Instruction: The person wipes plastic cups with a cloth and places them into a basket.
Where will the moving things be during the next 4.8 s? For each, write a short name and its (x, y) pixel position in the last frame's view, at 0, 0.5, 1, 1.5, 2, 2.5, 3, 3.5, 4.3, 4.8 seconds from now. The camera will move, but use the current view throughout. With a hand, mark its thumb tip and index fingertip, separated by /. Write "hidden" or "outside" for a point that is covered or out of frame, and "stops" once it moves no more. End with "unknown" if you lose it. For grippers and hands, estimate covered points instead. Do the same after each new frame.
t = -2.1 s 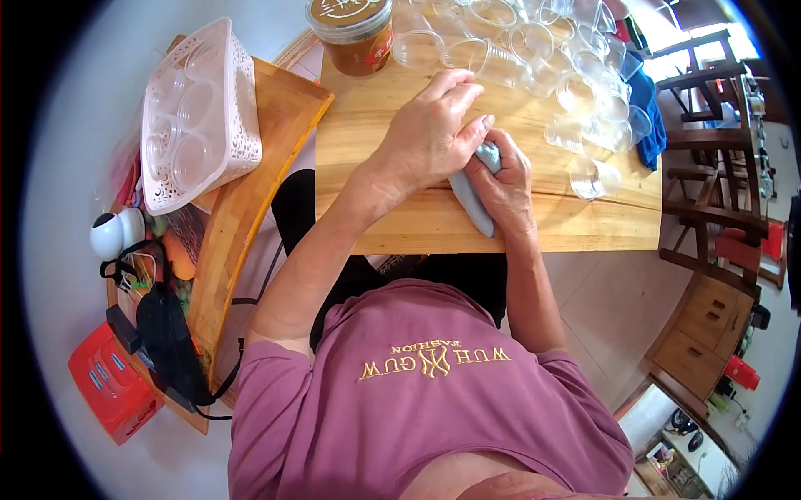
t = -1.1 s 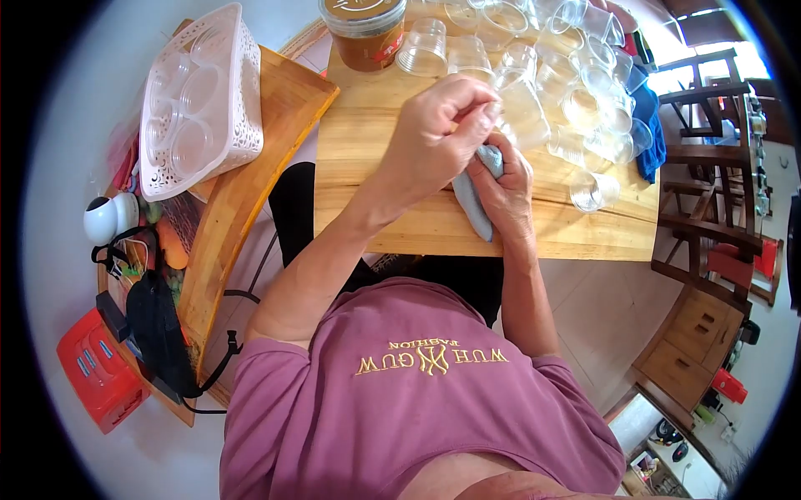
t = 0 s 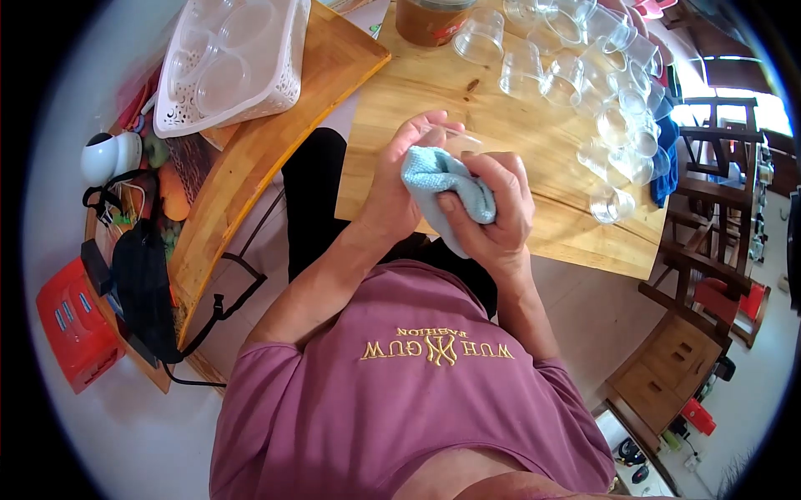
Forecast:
light blue cloth: (444, 191) (516, 179) (451, 195) (527, 170) (499, 182) (475, 196) (482, 199) (473, 206) (494, 204) (491, 211)
clear plastic cup: (443, 152) (423, 179) (427, 203) (426, 182) (427, 172) (435, 175) (433, 183) (434, 186) (441, 184) (444, 194)
left hand: (424, 126)/(443, 116) (424, 161)/(450, 136) (456, 212)/(470, 161) (455, 180)/(461, 143) (410, 125)/(454, 130) (450, 149)/(458, 130) (442, 128)/(464, 154) (457, 144)/(472, 157) (459, 138)/(466, 147) (444, 136)/(480, 161)
right hand: (441, 190)/(468, 156) (521, 158)/(528, 149) (439, 198)/(443, 162) (535, 148)/(548, 137) (497, 168)/(515, 145) (453, 201)/(474, 156) (461, 205)/(480, 159) (456, 213)/(470, 168) (478, 202)/(497, 167) (475, 207)/(492, 171)

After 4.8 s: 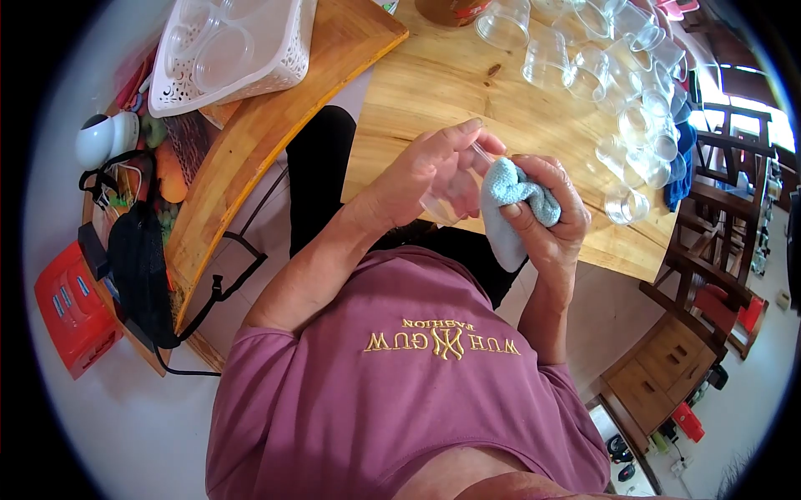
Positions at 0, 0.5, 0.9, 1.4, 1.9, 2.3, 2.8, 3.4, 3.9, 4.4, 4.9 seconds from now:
light blue cloth: (511, 206) (507, 204) (510, 203) (503, 208) (512, 203) (512, 199) (510, 184) (507, 179) stops
clear plastic cup: (461, 184) (460, 188) (459, 187) (459, 189) (453, 183) (448, 179) (437, 104) (189, 48) (193, 27) stops
left hand: (464, 122)/(500, 151) (483, 136)/(503, 152) (472, 129)/(494, 155) (485, 142)/(501, 151) (449, 112)/(485, 144) (446, 105)/(478, 133) (461, 172)/(440, 31) (186, 49)/(159, 25) (150, 71)/(140, 41) (468, 143)/(470, 123) (478, 133)/(473, 139)
right hand: (494, 201)/(515, 164) (489, 208)/(512, 164) (493, 205)/(515, 164) (489, 209)/(508, 165) (498, 197)/(515, 158) (498, 189)/(515, 155) (501, 161)/(514, 143) stops

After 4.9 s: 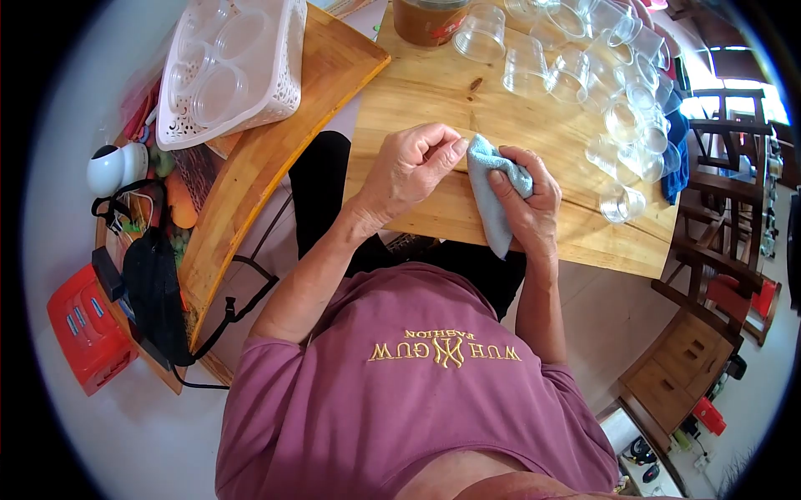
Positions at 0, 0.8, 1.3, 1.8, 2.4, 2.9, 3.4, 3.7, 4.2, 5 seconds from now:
light blue cloth: (494, 189) (499, 196) (499, 196) (499, 195) (500, 196) stops
clear plastic cup: (524, 66) (529, 55) (530, 54) (529, 55) (535, 64) (543, 85) (526, 91) (511, 103) (523, 122) (498, 105)
left hand: (461, 147)/(458, 154) (529, 118)/(515, 78) (527, 118)/(513, 78) (526, 115)/(512, 76) (525, 108)/(524, 87) (521, 102)/(521, 94) (491, 97)/(497, 94) (486, 106)/(486, 107) (502, 128)/(502, 125) (494, 133)/(507, 105)

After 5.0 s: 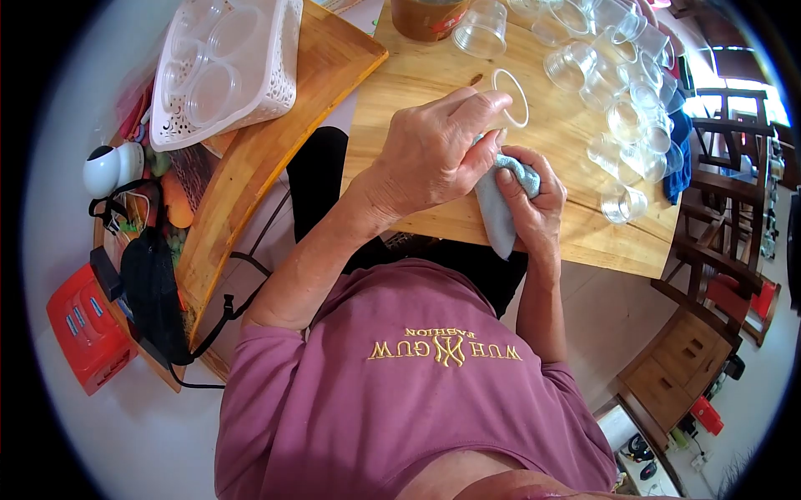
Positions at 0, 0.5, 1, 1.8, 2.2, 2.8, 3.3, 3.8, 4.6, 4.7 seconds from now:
light blue cloth: (503, 200) (495, 187) (496, 186) (495, 191) (545, 178) (486, 195) (498, 197) (564, 190) (532, 200) (535, 194)
clear plastic cup: (498, 102) (507, 86) (507, 86) (507, 85) (465, 120) (469, 164) (490, 182) (495, 168) (489, 195) (492, 192)
left hand: (494, 132)/(508, 103) (458, 114)/(459, 93) (432, 113)/(430, 99) (499, 107)/(489, 58) (443, 147)/(443, 96) (461, 153)/(461, 115) (474, 153)/(474, 149) (472, 143)/(478, 148) (476, 168)/(472, 164) (477, 165)/(473, 161)
right hand: (497, 168)/(505, 154) (496, 169)/(504, 155) (494, 169)/(503, 153) (494, 171)/(504, 154) (559, 159)/(558, 146) (481, 196)/(494, 162) (480, 178)/(504, 138) (565, 175)/(592, 146) (525, 171)/(532, 154) (531, 166)/(540, 150)

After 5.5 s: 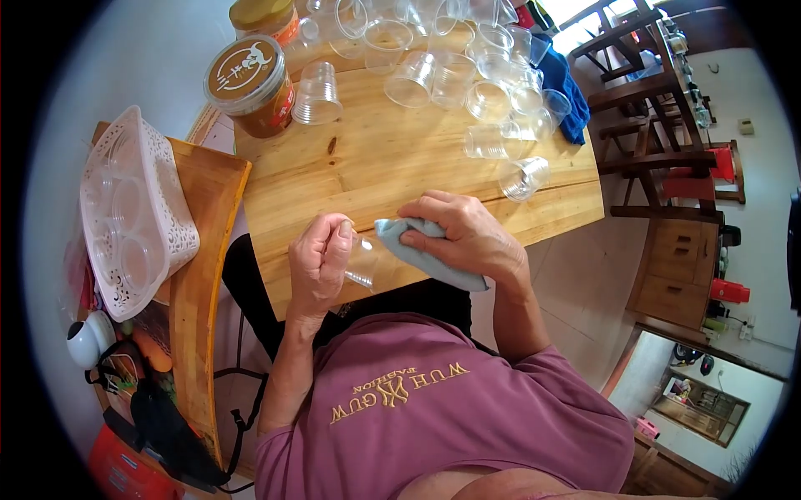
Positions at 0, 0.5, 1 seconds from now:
light blue cloth: (423, 249) (388, 235) (415, 233)
clear plastic cup: (360, 261) (344, 221) (327, 197)
left hand: (345, 226)/(348, 231) (294, 216)/(313, 197) (319, 219)/(305, 195)
right hand: (406, 242)/(402, 216) (376, 215)/(377, 196) (418, 205)/(404, 183)

